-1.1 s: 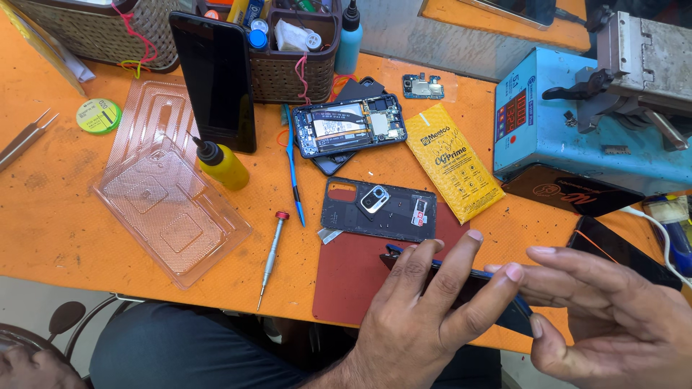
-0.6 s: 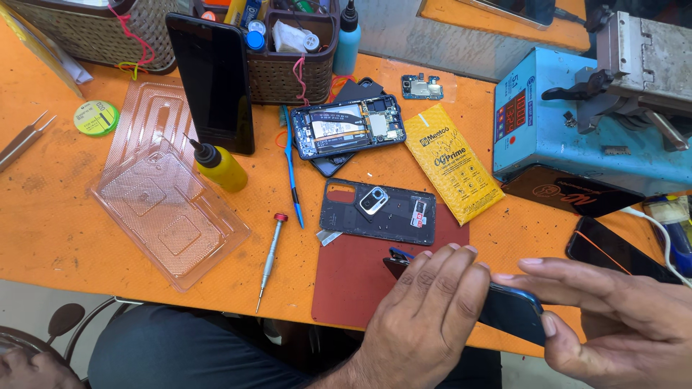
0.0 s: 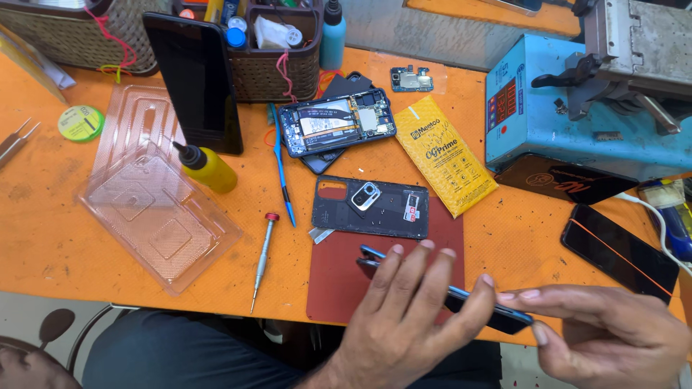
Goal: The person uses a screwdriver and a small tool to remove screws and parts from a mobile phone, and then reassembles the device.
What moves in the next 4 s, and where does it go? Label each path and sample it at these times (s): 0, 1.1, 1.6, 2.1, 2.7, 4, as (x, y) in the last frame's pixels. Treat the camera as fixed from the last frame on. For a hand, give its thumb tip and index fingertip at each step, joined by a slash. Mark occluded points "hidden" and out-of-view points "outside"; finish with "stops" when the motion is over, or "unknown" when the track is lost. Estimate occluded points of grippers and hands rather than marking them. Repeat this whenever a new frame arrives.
blue phone frame with screen: (449, 295) (435, 291) (407, 283) (410, 289) (413, 293) (404, 284)
left hand: (459, 302)/(480, 279) (425, 308)/(417, 237) (439, 332)/(399, 247) (438, 338)/(413, 250) (456, 325)/(400, 248) (422, 324)/(392, 223)
right hand: (535, 320)/(535, 288) (551, 301)/(537, 255) (420, 332)/(442, 263) (397, 324)/(418, 264) (447, 341)/(448, 280) (463, 327)/(444, 279)

